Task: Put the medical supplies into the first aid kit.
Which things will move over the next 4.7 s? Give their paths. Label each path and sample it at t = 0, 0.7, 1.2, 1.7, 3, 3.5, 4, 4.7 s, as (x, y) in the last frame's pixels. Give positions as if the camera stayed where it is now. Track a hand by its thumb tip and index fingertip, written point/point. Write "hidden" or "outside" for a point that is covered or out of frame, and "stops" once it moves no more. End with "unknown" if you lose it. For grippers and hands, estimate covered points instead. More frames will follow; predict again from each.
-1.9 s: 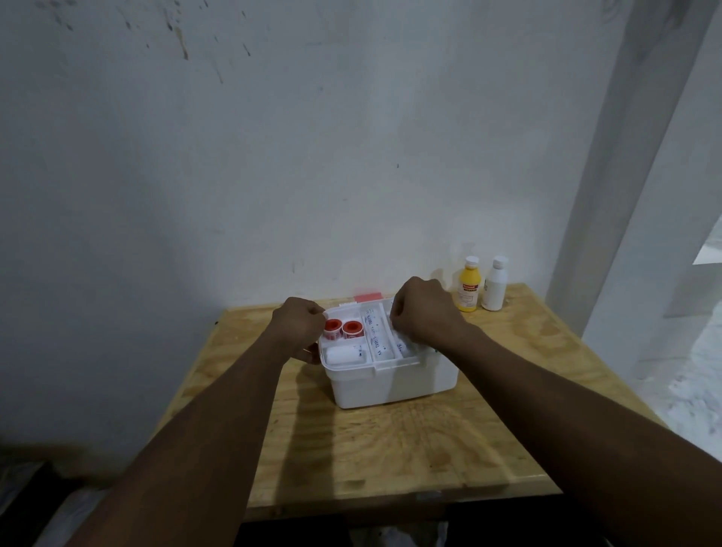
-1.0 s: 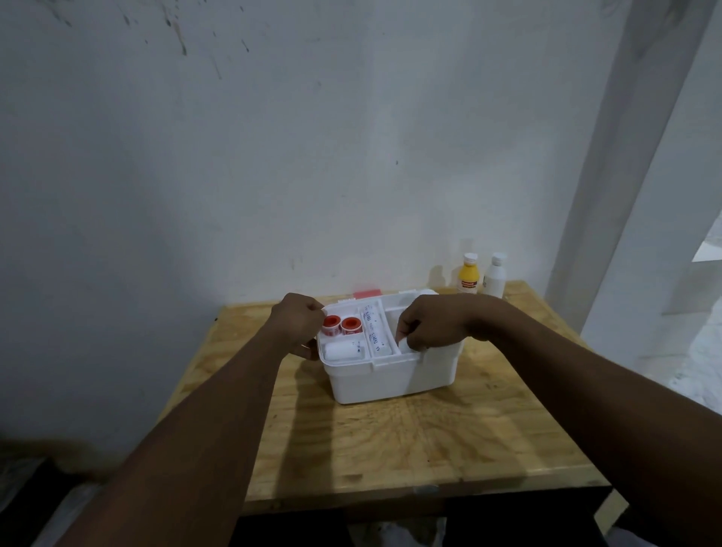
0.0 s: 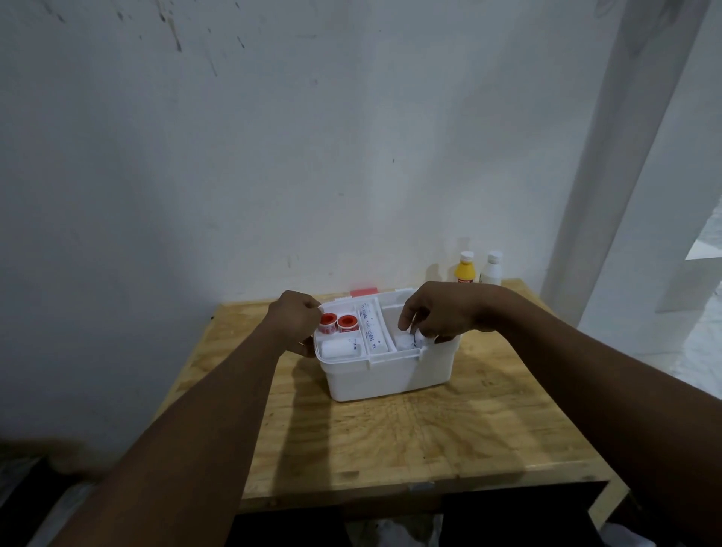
clear bottle with white cap: hidden hidden hidden (422, 329) (412, 324) stops
right hand: (428, 328)/(403, 330) (417, 335)/(403, 326) (421, 323)/(406, 314) (414, 327)/(409, 290) (402, 313)/(398, 309) (402, 320)/(399, 319) (408, 322)/(401, 319) (409, 321)/(405, 310)

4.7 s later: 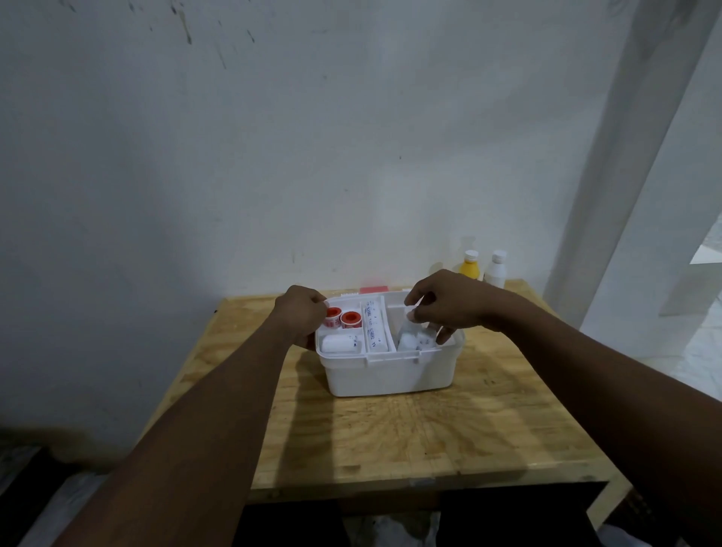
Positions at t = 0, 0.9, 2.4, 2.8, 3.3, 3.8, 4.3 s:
yellow bottle with white cap: (469, 270) (469, 270) (463, 287) (445, 249) (437, 326) (440, 336) (438, 331)
right hand: (413, 318)/(409, 307) (417, 335)/(405, 302) (472, 271)/(472, 256) (449, 209)/(450, 203) (425, 304)/(424, 295) (429, 319)/(431, 315) (488, 259)/(493, 234)

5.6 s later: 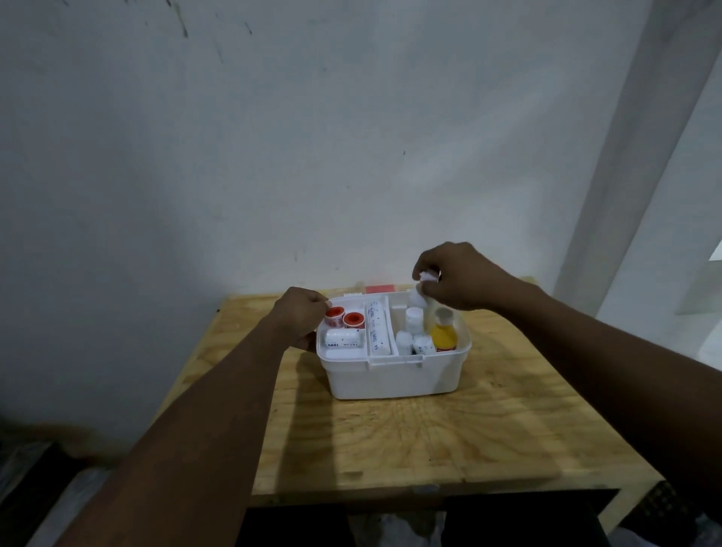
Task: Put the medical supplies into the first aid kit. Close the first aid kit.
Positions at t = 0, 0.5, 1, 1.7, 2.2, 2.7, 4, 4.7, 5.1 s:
white first aid kit with clear lid: (394, 348) (394, 348) (394, 352) (393, 346) (394, 347) (392, 349) (391, 350) (402, 306) (399, 287)
white plastic bottle: (422, 295) (401, 313) (400, 312) (400, 312) hidden hidden hidden hidden hidden
left hand: (326, 306)/(331, 309) (328, 305)/(332, 309) (327, 293)/(327, 307) (314, 268)/(320, 275) (312, 290)/(317, 308) (363, 293)/(345, 276) (356, 335)/(323, 301) (384, 305)/(341, 274) (388, 287)/(354, 259)
right hand: (422, 281)/(415, 277) (399, 295)/(396, 296) (437, 288)/(443, 299) (448, 254)/(443, 255) (470, 297)/(466, 303) (416, 321)/(427, 289) (402, 367)/(442, 291) (420, 319)/(461, 263) (413, 296)/(446, 255)

